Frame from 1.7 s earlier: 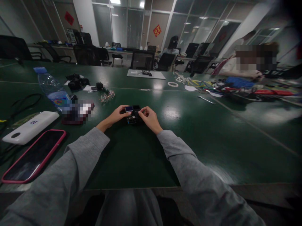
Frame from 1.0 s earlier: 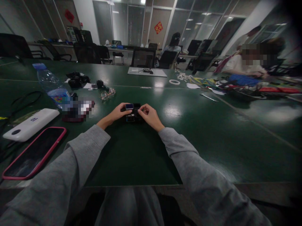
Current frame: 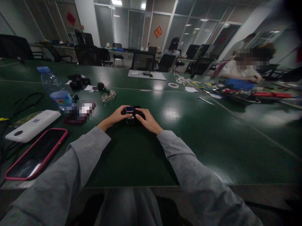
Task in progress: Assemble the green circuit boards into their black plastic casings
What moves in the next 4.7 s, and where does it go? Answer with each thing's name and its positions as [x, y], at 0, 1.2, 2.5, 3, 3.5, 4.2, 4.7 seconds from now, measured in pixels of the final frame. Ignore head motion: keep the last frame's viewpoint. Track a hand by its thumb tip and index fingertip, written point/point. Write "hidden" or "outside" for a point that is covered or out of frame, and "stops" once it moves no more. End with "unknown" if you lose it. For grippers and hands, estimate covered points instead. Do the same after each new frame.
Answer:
green circuit board with small display: [130, 114] [130, 115] [130, 115] [128, 115] [129, 115] [132, 113] [138, 113]
black plastic casing: [138, 113] [142, 111] [146, 113] [194, 126] [283, 149] stops
left hand: [131, 115]/[131, 107] [131, 116]/[131, 108] [131, 116]/[131, 108] [130, 116]/[130, 108] [130, 116]/[130, 108] [127, 105]/[131, 108] [126, 104]/[131, 108]
right hand: [137, 116]/[136, 109] [147, 109]/[144, 107] [146, 118]/[148, 109] unknown

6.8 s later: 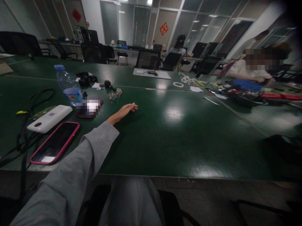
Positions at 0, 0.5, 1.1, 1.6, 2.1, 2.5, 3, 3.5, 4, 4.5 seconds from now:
green circuit board with small display: hidden hidden [174, 109] [141, 117] [145, 116] stops
black plastic casing: [282, 146] [213, 125] [174, 112] [144, 119] [147, 117] stops
left hand: [134, 103]/[137, 106] [135, 104]/[138, 107] [135, 104]/[137, 107] [137, 106]/[139, 108] [139, 111]/[140, 109] [139, 114]/[139, 113] stops

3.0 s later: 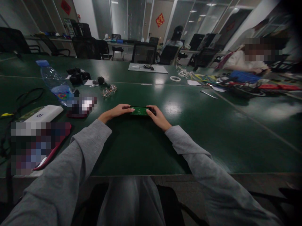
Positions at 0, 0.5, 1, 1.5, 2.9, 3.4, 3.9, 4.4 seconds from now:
right hand: [146, 111]/[147, 107] [146, 112]/[146, 109] [146, 111]/[146, 109] [143, 118]/[145, 107] stops

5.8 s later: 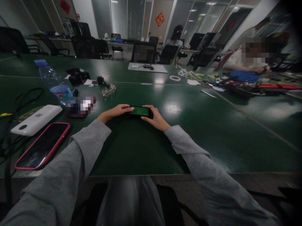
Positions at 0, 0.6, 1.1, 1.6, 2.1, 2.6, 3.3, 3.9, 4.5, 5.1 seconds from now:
left hand: [133, 109]/[133, 111] [133, 109]/[133, 111] [133, 109]/[133, 111] [133, 109]/[134, 110] [133, 109]/[134, 109] [133, 113]/[135, 108] [132, 110]/[135, 107] [132, 112]/[135, 106] [133, 109]/[133, 104] [134, 109]/[131, 109]

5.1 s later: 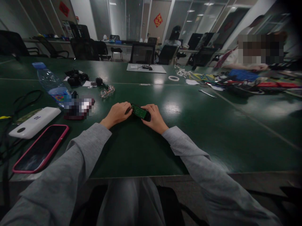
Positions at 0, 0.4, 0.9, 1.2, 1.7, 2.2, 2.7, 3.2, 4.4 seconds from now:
green circuit board with small display: [139, 112] [139, 112] [138, 110] [138, 111] [137, 113] [138, 114] [137, 114] [134, 114] [131, 112]
black plastic casing: [142, 113] [141, 113] [145, 111] [146, 108] stops
right hand: [143, 119]/[141, 108] [144, 119]/[140, 108] [148, 117]/[144, 106] [149, 115]/[149, 104] stops

